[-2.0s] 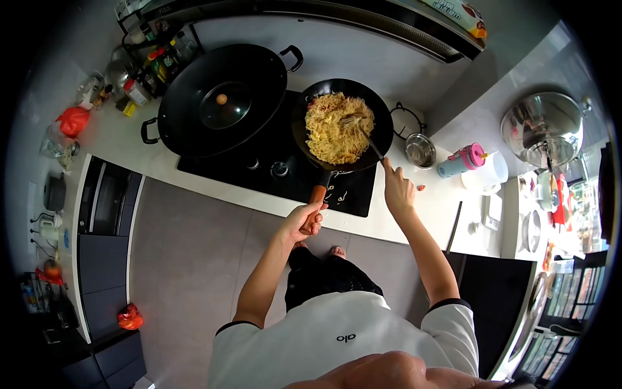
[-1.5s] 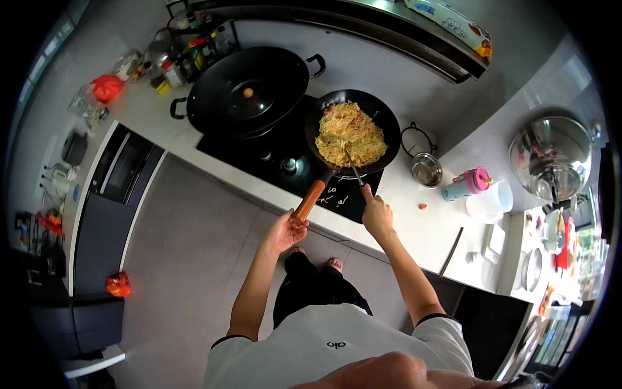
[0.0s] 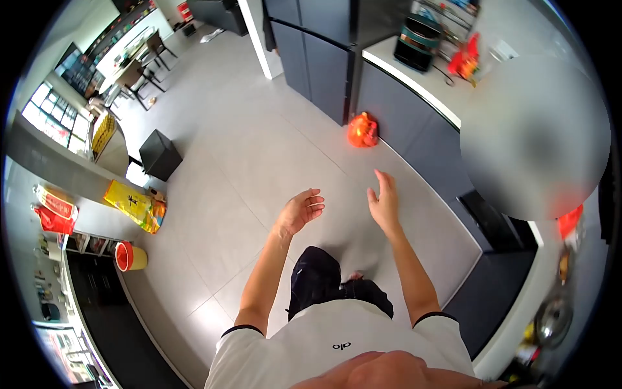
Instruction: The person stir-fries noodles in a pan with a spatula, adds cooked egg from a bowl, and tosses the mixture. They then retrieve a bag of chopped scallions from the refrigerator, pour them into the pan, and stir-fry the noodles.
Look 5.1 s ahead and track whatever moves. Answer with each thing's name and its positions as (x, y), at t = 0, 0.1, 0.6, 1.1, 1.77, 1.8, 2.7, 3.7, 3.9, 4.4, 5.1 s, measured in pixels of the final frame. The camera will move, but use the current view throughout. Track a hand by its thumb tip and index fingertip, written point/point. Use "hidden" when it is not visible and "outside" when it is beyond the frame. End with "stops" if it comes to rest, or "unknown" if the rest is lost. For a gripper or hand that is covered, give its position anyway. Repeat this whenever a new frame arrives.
left hand: (311, 191)/(319, 193) (294, 160)/(302, 162) (268, 70)/(272, 73) (279, 42)/(281, 44) (281, 44)/(281, 47) (282, 44)/(282, 47) (316, 62)/(322, 57) (315, 60)/(318, 60) (320, 55)/(323, 55) (322, 49)/(326, 47) (323, 77)/(325, 78)
right hand: (371, 190)/(378, 171) (351, 153)/(354, 135) (309, 68)/(314, 60) (300, 35)/(306, 32) (291, 38)/(295, 42) (289, 40)/(292, 44) (295, 89)/(299, 94) (299, 79)/(306, 81) (299, 79)/(306, 81) (302, 77)/(309, 79) (302, 77)/(312, 77)

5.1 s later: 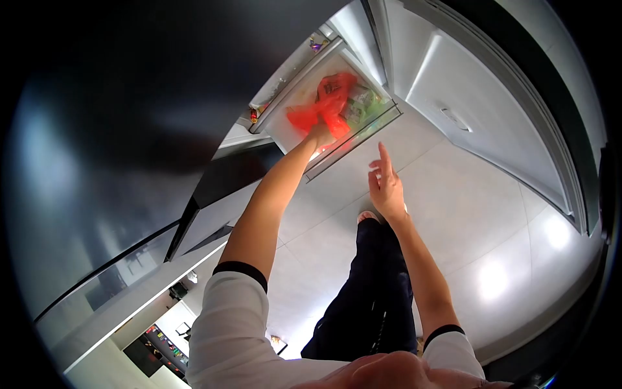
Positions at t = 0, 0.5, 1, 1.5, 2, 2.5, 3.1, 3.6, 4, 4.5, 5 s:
dark gray refrigerator door: (496, 115) (496, 115) (496, 115) (496, 115) (496, 115) (496, 115) (524, 118) (390, 138) (160, 318) (160, 318) hidden
clear refrigerator drawer: (330, 110) (330, 110) (330, 110) (330, 110) (330, 110) (315, 89) (311, 93) (311, 93) hidden hidden hidden
red plastic bag with black print: (322, 108) (302, 99) (302, 99) (302, 99) (302, 99) (302, 99) (302, 99) hidden hidden hidden hidden
labeled bag of leafy greens: (363, 105) (363, 105) (343, 91) (334, 85) (334, 85) hidden hidden hidden hidden hidden hidden
clear zip bag of chopped scallions: hidden hidden (365, 111) (365, 111) (360, 111) (303, 131) (308, 243) (262, 378) (267, 373) outside hidden
left hand: (333, 107)/(330, 103) (345, 127)/(359, 102) (334, 104)/(333, 97) (338, 111)/(338, 98) (354, 117)/(355, 119) (278, 148)/(275, 129) (286, 255)/(297, 244) outside/(256, 379) (256, 384)/(270, 381) outside unknown
right hand: (376, 174)/(382, 144) (380, 174)/(387, 149) (375, 174)/(382, 151) (384, 172)/(392, 150) (345, 179)/(360, 142) (300, 122)/(315, 88) unknown

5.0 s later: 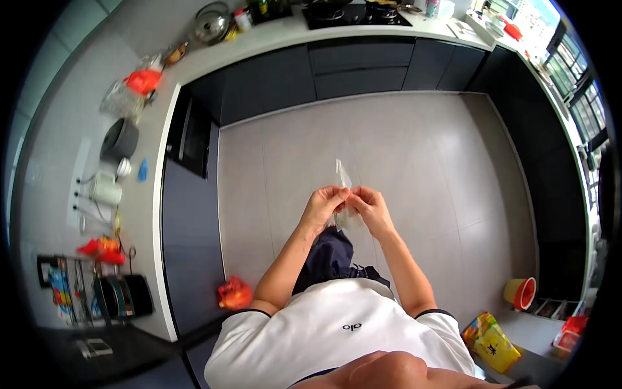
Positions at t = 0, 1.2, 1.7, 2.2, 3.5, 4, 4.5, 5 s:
black frying pan with wooden handle: (382, 10) (382, 10) (382, 10) (382, 10) (382, 10) (382, 10) (490, 84) (498, 73)
metal spatula with wooden handle: hidden (506, 108) (506, 108) (506, 108) (506, 108) (506, 108) (503, 100) (513, 91)
clear zip bag of chopped scallions: (345, 196) (460, 251) (559, 282) (566, 215) (531, 104) (543, 164) stops
left hand: (346, 190)/(348, 197) (491, 234)/(478, 245) (568, 299)/(559, 299) (548, 249)/(540, 255) (484, 83)/(484, 91) (501, 93)/(502, 106) (506, 107)/(505, 110) (507, 105)/(504, 109)
right hand: (349, 193)/(345, 199) (411, 277)/(468, 231) (548, 316)/(566, 308) (575, 247)/(580, 235) (537, 103)/(535, 103) (546, 159)/(551, 166) (520, 115)/(517, 105) (528, 99)/(520, 96)

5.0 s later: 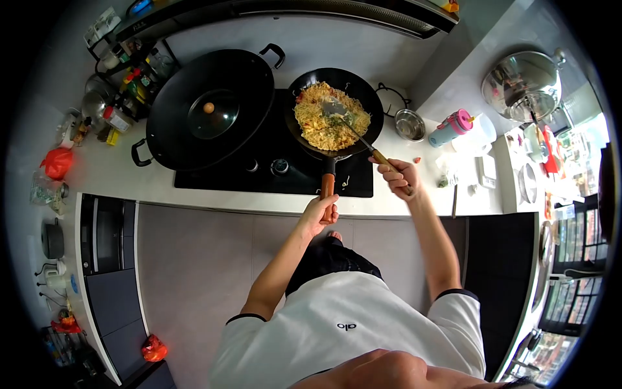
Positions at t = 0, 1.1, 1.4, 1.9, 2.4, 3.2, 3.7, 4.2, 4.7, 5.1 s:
metal spatula with wooden handle: (363, 141) (365, 114) (384, 105) (357, 138) (375, 124) (360, 99) (362, 130) (374, 130) (381, 111) (362, 127)
right hand: (389, 161)/(372, 158) (388, 117)/(387, 120) (414, 116)/(411, 116) (372, 144)/(369, 145) (394, 140)/(388, 137) (393, 104)/(386, 102) (379, 130)/(381, 136) (393, 146)/(387, 142) (404, 128)/(401, 119) (394, 147)/(377, 132)

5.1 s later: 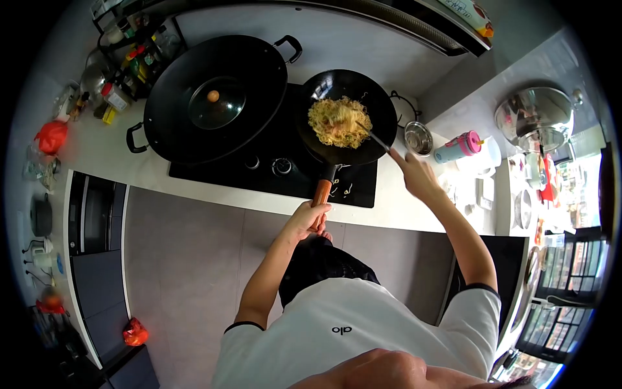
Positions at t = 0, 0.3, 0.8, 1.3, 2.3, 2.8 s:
metal spatula with wooden handle: (376, 139) (368, 136) (370, 154) (402, 129) (391, 135) (391, 117)
stir-fried noodles: (339, 122) (340, 120) (342, 121) (343, 123) (351, 110) (341, 112)
right hand: (408, 170)/(393, 150) (394, 172)/(383, 149) (402, 192)/(391, 168) (426, 162)/(420, 151) (409, 160)/(402, 153) (413, 142)/(407, 131)

